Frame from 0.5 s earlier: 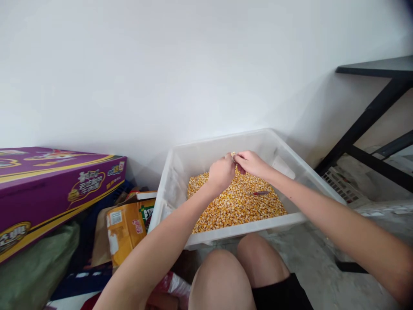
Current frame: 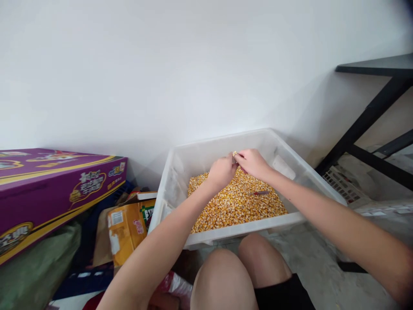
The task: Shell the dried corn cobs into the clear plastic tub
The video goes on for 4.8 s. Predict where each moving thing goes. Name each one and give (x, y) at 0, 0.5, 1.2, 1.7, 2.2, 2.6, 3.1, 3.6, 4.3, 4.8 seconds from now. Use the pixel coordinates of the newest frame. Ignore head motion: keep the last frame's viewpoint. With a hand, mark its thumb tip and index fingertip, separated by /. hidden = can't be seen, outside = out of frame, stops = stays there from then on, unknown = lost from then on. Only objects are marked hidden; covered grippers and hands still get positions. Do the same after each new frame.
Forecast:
left hand: (235, 164)/(235, 160) (234, 162)/(232, 157) (239, 162)/(240, 161) (238, 161)/(238, 159) (235, 162)/(235, 164) (234, 158)/(236, 157) (225, 156)/(229, 157) (230, 158)/(231, 159) stops
right hand: (234, 155)/(239, 167) (240, 161)/(237, 161) (235, 156)/(238, 162) (233, 152)/(240, 167) (234, 158)/(236, 168) (235, 155)/(235, 159) (234, 157)/(234, 158) (237, 155)/(237, 158) (235, 154)/(235, 156) (229, 156)/(235, 154)

